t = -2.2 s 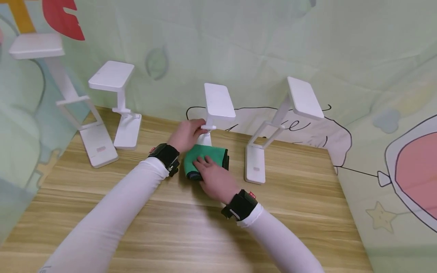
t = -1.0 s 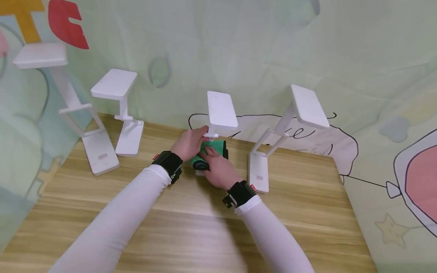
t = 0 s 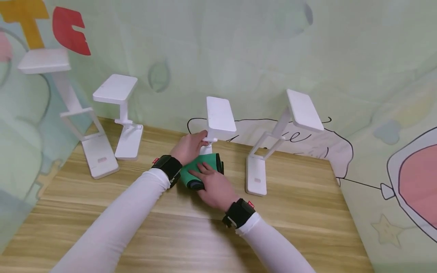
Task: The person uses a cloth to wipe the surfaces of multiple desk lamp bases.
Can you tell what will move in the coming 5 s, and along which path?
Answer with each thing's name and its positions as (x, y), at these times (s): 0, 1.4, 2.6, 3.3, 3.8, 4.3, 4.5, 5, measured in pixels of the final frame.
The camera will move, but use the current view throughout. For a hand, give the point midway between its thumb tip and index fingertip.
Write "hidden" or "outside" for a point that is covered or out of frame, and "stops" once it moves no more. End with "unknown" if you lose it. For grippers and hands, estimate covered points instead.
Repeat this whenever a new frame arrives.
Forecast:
green cloth with black trim: (201, 168) (210, 160) (207, 157) (205, 174) (201, 169) (205, 156) (206, 156) (212, 169)
right hand: (198, 177) (211, 166) (208, 161) (205, 180) (199, 177) (201, 163) (205, 164) (215, 174)

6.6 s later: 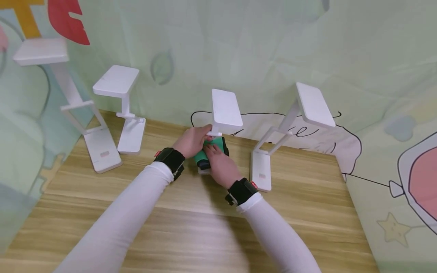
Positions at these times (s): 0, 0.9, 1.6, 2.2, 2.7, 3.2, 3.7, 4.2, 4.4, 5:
green cloth with black trim: (210, 151) (205, 168) (207, 153) (212, 151) (212, 166) (206, 157) (208, 154) (214, 154) (212, 160) (203, 163)
right hand: (214, 154) (201, 181) (199, 161) (209, 158) (209, 177) (197, 167) (206, 155) (217, 163) (216, 170) (200, 174)

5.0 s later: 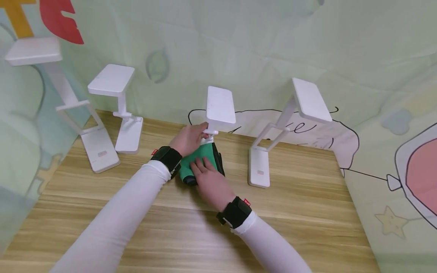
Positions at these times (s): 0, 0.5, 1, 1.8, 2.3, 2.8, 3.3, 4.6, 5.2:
green cloth with black trim: (201, 162) (206, 151) (210, 158) (206, 152) (213, 157) (201, 162) (206, 151) (206, 152) (212, 151)
right hand: (199, 172) (203, 155) (211, 164) (202, 157) (212, 160) (197, 168) (203, 158) (200, 155) (208, 153)

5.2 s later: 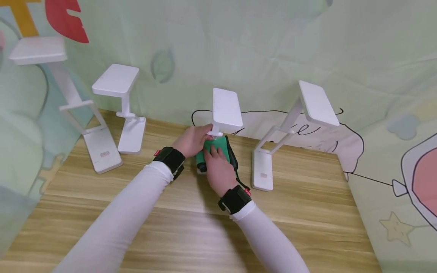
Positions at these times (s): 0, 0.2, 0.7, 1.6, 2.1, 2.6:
green cloth with black trim: (216, 152) (218, 155) (215, 168) (211, 183) (213, 191) hidden
small white folding desk lamp: (217, 130) (217, 131) (217, 130) (226, 134) (239, 138) hidden
left hand: (218, 136) (218, 136) (218, 136) (227, 140) (241, 144) unknown
right hand: (211, 155) (214, 157) (213, 174) (223, 184) (226, 190) unknown

